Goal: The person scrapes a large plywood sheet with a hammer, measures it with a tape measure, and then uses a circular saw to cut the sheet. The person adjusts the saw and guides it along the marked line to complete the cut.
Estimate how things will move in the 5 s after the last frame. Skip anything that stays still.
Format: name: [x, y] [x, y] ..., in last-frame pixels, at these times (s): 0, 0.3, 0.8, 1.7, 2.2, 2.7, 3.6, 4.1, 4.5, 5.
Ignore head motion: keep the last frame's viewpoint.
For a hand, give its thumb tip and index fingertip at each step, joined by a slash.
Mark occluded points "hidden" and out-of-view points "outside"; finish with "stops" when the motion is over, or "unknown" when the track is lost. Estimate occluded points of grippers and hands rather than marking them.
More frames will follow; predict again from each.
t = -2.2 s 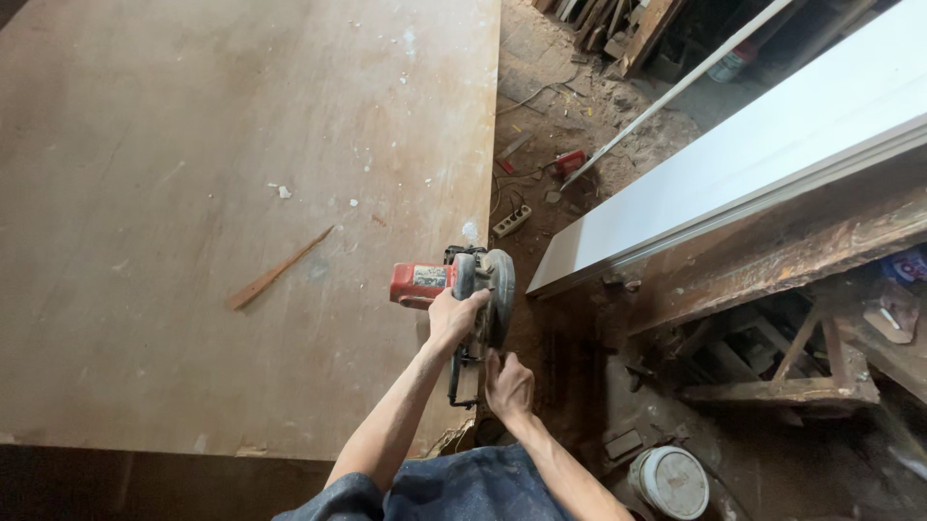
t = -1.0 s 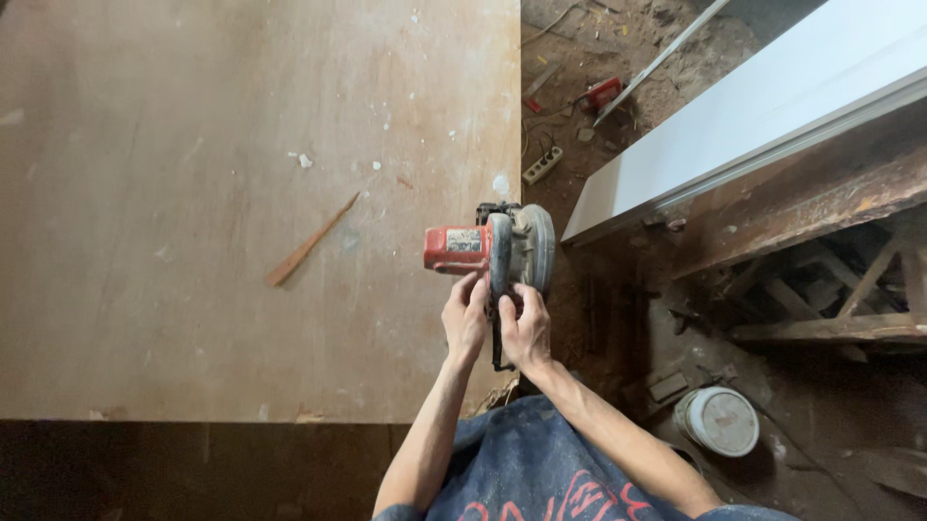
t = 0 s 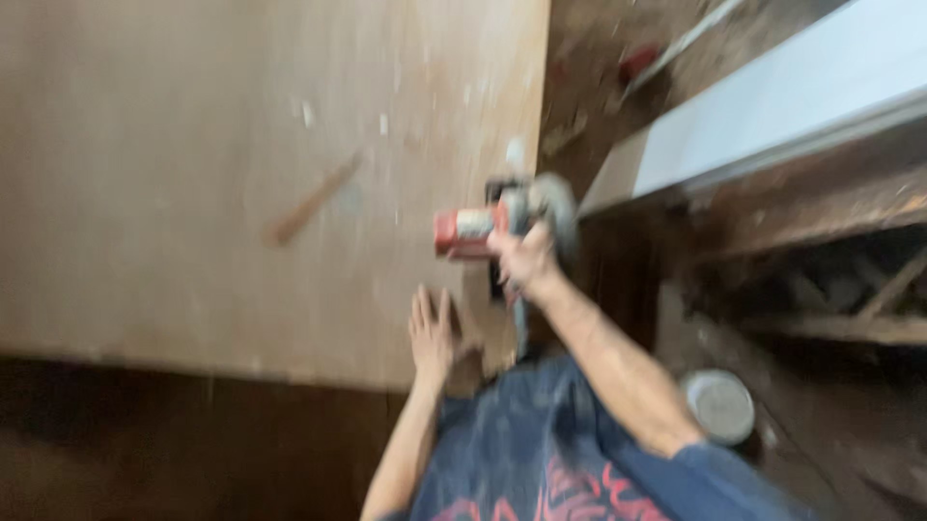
red and grey circular saw: [511, 229] [586, 231] [631, 255] [646, 287] [655, 294] [645, 300] [675, 260] [684, 200] [677, 175] [668, 222]
left hand: [481, 340]/[444, 285] [482, 322]/[432, 290] [519, 359]/[479, 332] [520, 295]/[510, 305] [524, 271]/[503, 260] [521, 290]/[503, 256] [518, 293]/[507, 277] [556, 173]/[550, 170] [621, 154]/[613, 173] [633, 207]/[637, 214]
right hand: [491, 229]/[499, 210] [588, 235]/[592, 228] [633, 277]/[627, 259] [633, 314]/[625, 288] [634, 315]/[630, 298] [621, 320]/[618, 304] [656, 274]/[653, 257] [666, 210]/[672, 202] [646, 182]/[646, 170] [633, 239]/[634, 221]

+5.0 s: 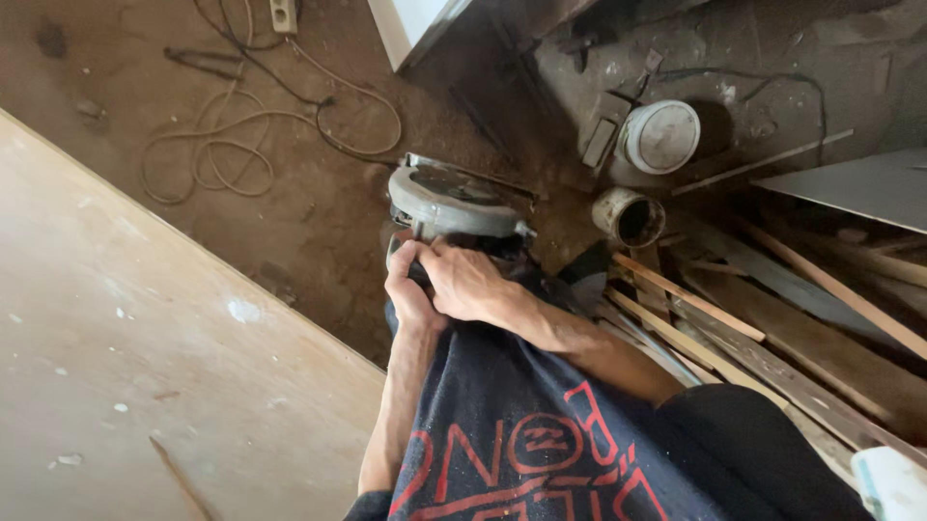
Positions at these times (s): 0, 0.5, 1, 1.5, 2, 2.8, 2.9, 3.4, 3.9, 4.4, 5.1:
red and grey circular saw: [455, 210] [420, 213] [398, 192] [408, 182] [419, 201] [395, 483] outside outside outside outside outside
wooden saw edge guide with metal rod: [485, 127] [485, 127] [485, 127] [483, 115] [495, 131] [498, 224] [477, 250] [387, 401] [300, 422] [279, 417] [261, 406]
left hand: [406, 246]/[419, 232] [410, 244]/[413, 240] [397, 221]/[403, 221] [408, 206]/[408, 202] [429, 219]/[418, 208] [414, 512]/[374, 461] outside/[364, 514] outside outside outside outside
right hand: [437, 289]/[422, 254] [427, 277]/[413, 244] [484, 138]/[483, 140] [477, 125]/[481, 132] [504, 118]/[496, 128] [499, 243]/[502, 165] [474, 267]/[492, 183] [398, 402]/[383, 369] [317, 409]/[267, 400] [302, 404]/[247, 396] [269, 404]/[228, 381]

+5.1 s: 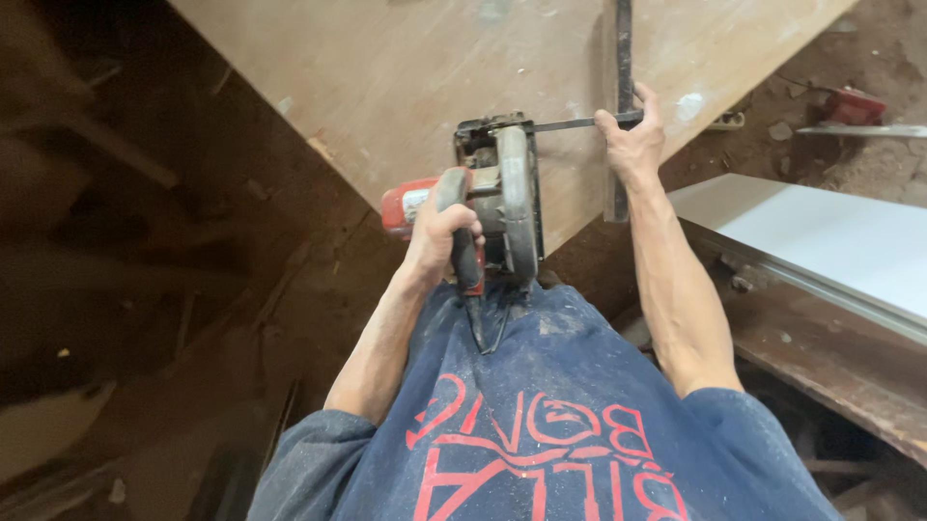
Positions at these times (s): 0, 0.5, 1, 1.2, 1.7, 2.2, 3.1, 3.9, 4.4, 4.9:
red and grey circular saw: [478, 200] [468, 204] [470, 200] [485, 196] [511, 298] [552, 326] [465, 254] [444, 260] [438, 261] [429, 252]
wooden saw edge guide with metal rod: [620, 116] [602, 118] [576, 130] [576, 130] [606, 143] [660, 162] [579, 145] [586, 212] [587, 203] [581, 152]
left hand: [468, 215]/[472, 185] [473, 222]/[471, 185] [476, 220]/[471, 200] [456, 190]/[452, 201] [568, 141]/[550, 149] [613, 180]/[609, 183] [560, 140]/[570, 87] [594, 196]/[592, 187] [594, 191]/[590, 179] [589, 172]/[597, 147]
right hand: [600, 118]/[639, 85] [587, 133]/[632, 103] [440, 243]/[453, 232] [441, 233]/[459, 212] [485, 351]/[506, 308] [512, 380]/[531, 338] [417, 315]/[441, 268] [377, 309]/[404, 269] [370, 310]/[399, 270] [366, 303]/[392, 259]

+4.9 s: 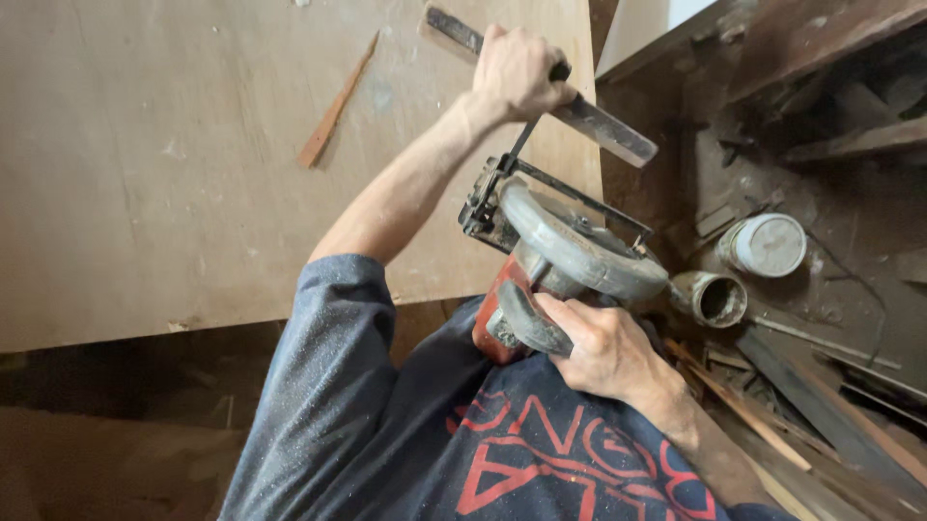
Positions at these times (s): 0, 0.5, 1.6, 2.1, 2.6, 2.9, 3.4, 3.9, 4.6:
red and grey circular saw: [550, 260] [542, 248] [570, 230] [563, 235] [551, 237] [547, 232] [539, 220] [517, 230] [514, 227]
wooden saw edge guide with metal rod: [550, 90] hidden [584, 89] [582, 108] [571, 106] [560, 95] [524, 79] [486, 97] [503, 96]
right hand: [553, 339]/[536, 292] [550, 320]/[536, 275] [562, 294]/[558, 257] [561, 311]/[551, 265] [557, 312]/[547, 266] [553, 311]/[540, 264] [545, 289]/[530, 245] [529, 292]/[513, 255] [535, 304]/[513, 258]

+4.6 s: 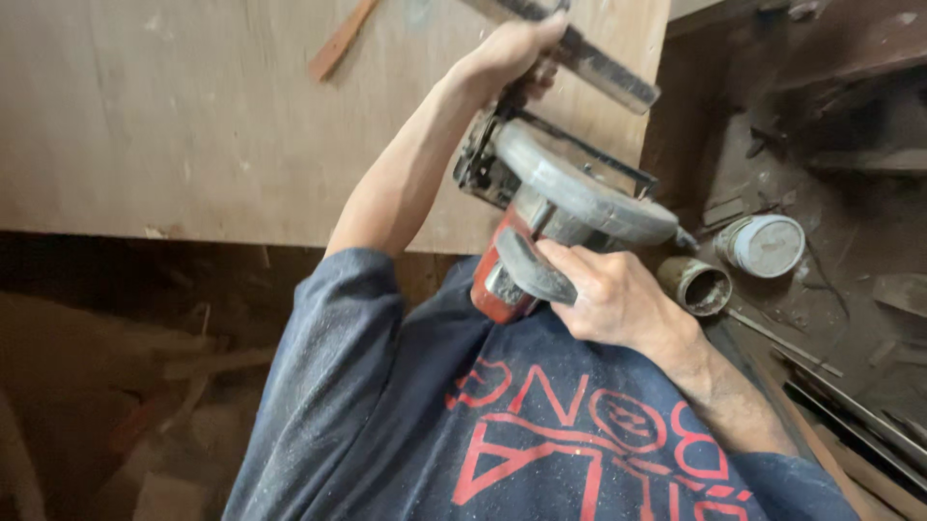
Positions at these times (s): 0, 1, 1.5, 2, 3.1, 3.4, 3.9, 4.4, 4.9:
wooden saw edge guide with metal rod: [562, 43] [556, 36] [529, 31] hidden [549, 28] [567, 39] [573, 40] [583, 48] [585, 39]
left hand: [558, 23]/[552, 67] [543, 46]/[536, 77] [519, 40]/[516, 69] unknown
right hand: [554, 294]/[543, 242] [556, 293]/[544, 238] [550, 292]/[529, 237] [551, 289]/[528, 237] [557, 272]/[545, 225] [563, 252]/[555, 215] [565, 249]/[559, 211] stops

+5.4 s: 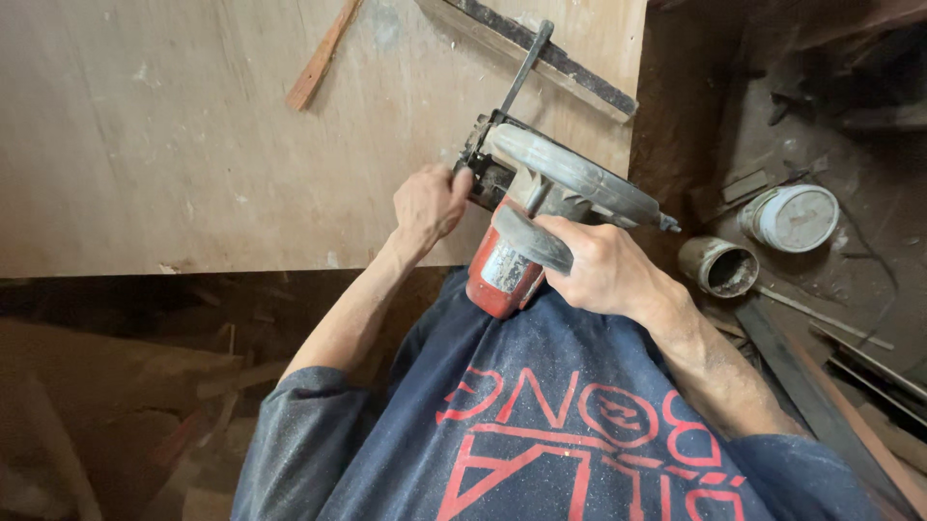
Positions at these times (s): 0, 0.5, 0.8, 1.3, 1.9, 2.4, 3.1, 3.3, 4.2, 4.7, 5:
red and grey circular saw: [542, 203] [536, 207] [546, 209] [560, 219] [564, 214] [568, 216] [568, 218] [572, 210] [558, 197] [539, 194] [542, 202]
wooden saw edge guide with metal rod: [532, 52] [528, 24] [563, 12] [606, 14] outside outside [631, 2] outside outside outside [571, 17]
left hand: [462, 170]/[447, 182] [486, 98]/[496, 120] [506, 91]/[506, 105] [527, 101]/[532, 114] [536, 97]/[540, 112] [547, 96]/[543, 111] [548, 94]/[547, 110] [555, 94]/[549, 110] [520, 80]/[523, 100] [500, 66]/[499, 69] [474, 169]/[462, 172]
right hand: [544, 261]/[536, 224] [565, 283]/[557, 242] [591, 311]/[582, 250] [595, 54]/outside outside [615, 26]/outside [609, 20]/outside [622, 10]/outside [636, 190]/[653, 170] [552, 276]/[553, 232] [541, 284]/[537, 240]

